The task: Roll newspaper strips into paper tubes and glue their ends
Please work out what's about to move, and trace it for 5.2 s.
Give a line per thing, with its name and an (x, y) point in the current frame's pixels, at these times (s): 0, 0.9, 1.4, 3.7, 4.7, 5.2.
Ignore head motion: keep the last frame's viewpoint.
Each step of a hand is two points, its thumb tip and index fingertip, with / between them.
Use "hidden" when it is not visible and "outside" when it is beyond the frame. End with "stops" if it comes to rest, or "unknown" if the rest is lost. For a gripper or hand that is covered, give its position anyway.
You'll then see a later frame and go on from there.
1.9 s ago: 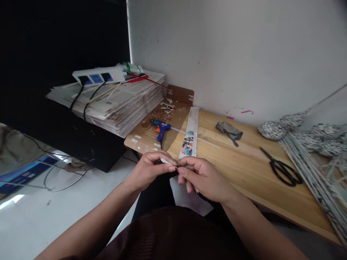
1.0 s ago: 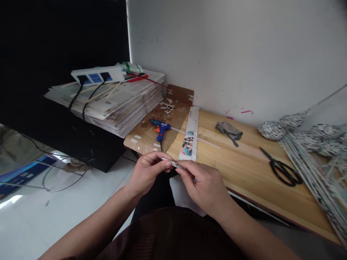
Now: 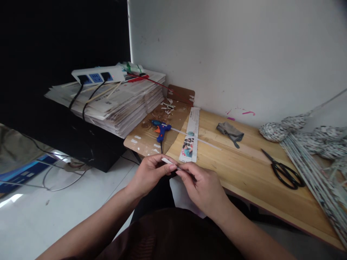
rolled newspaper tube: (176, 166) (181, 169) (183, 171) hidden hidden hidden
blue hot glue gun: (162, 128) (162, 128) (162, 128) (155, 129) stops
left hand: (177, 166)/(177, 164) (178, 165)/(180, 163) (181, 167)/(181, 163) (150, 136)/(149, 133) (167, 139)/(167, 136) (191, 153)/(195, 150)
right hand: (180, 172)/(176, 171) (183, 170)/(176, 179) (185, 169)/(177, 181) (286, 155)/(282, 154) (228, 138)/(228, 132) (229, 139)/(228, 134)

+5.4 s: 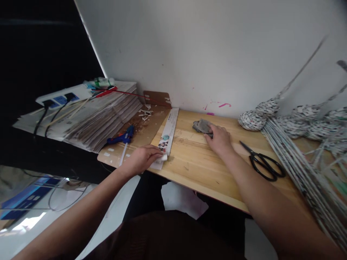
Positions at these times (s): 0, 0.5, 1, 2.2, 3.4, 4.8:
gray cloth: (203, 126) (202, 134) (201, 138) (216, 127) (223, 125) (223, 125)
newspaper strip with color photos: (168, 135) (170, 129) (170, 129) (168, 137) (198, 160) (198, 163)
left hand: (162, 155)/(166, 154) (197, 137)/(198, 129) (193, 137)/(196, 137) (158, 154)/(157, 153) (193, 218)/(195, 210) (192, 213)/(192, 217)
right hand: (206, 134)/(206, 128) (206, 128)/(208, 136) (205, 134)/(201, 132) (216, 127)/(217, 119) (197, 136)/(198, 137) (204, 126)/(194, 136)

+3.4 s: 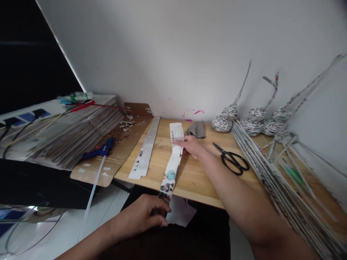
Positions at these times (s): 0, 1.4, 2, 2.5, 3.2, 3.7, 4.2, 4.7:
gray cloth: (197, 129) (197, 129) (197, 129) (194, 129) (186, 122) stops
left hand: (169, 222)/(172, 215) (168, 218)/(170, 222) (174, 131)/(173, 133) (184, 131)/(186, 132) (184, 133)/(187, 135) (182, 130)/(184, 133) (183, 130)/(182, 134) (183, 130)/(181, 134)
right hand: (172, 142)/(174, 143) (174, 132)/(169, 142) (172, 142)/(177, 149) (197, 129)/(195, 133) (187, 134)/(184, 133) (186, 128)/(185, 134) (183, 130)/(181, 134) (182, 131)/(181, 134)

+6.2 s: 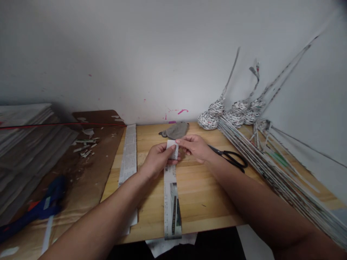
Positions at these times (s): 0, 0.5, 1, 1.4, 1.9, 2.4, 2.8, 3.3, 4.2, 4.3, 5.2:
left hand: (178, 146)/(180, 148) (178, 146)/(179, 148) (179, 147)/(181, 148) (180, 147)/(181, 149) (181, 148)/(181, 150) (183, 150)/(183, 152) (179, 149)/(180, 149) (180, 148)/(181, 150) (180, 147)/(180, 150) (180, 148)/(180, 150) (184, 153)/(181, 153)

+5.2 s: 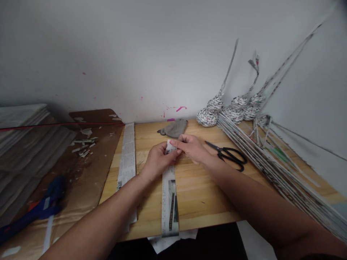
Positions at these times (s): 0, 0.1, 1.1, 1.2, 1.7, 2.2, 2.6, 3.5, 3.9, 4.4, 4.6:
left hand: (182, 151)/(180, 150) (181, 149)/(180, 151) (182, 151)/(181, 152) (181, 150)/(180, 150) (179, 147)/(180, 149) (177, 147)/(178, 144) (176, 147)/(177, 141) stops
right hand: (170, 140)/(179, 145) (170, 140)/(179, 145) (171, 142)/(174, 145) (171, 143)/(171, 145) (173, 142)/(173, 146) (174, 140)/(178, 149) (173, 139)/(178, 148) (174, 136)/(175, 141) (175, 136)/(179, 144) (173, 140)/(177, 148) (173, 140)/(178, 148)

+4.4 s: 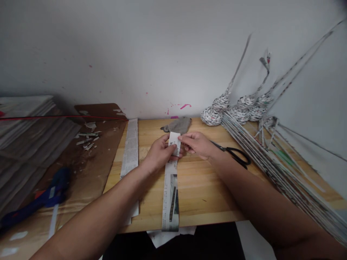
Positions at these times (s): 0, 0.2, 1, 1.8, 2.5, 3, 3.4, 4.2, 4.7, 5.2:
left hand: (180, 145)/(180, 138) (181, 144)/(180, 137) (181, 146)/(181, 138) (185, 148)/(180, 145) (184, 145)/(183, 148) (185, 145)/(185, 151) (184, 146)/(183, 151) (188, 149)/(186, 152) (185, 146)/(184, 149) (187, 148)/(187, 152)
right hand: (177, 137)/(180, 145) (177, 137)/(181, 145) (176, 137)/(180, 142) (174, 140)/(181, 143) (175, 140)/(175, 143) (175, 139)/(178, 141) (179, 132)/(177, 138) (179, 137)/(182, 134) (181, 132)/(177, 139) (176, 141)/(177, 144)

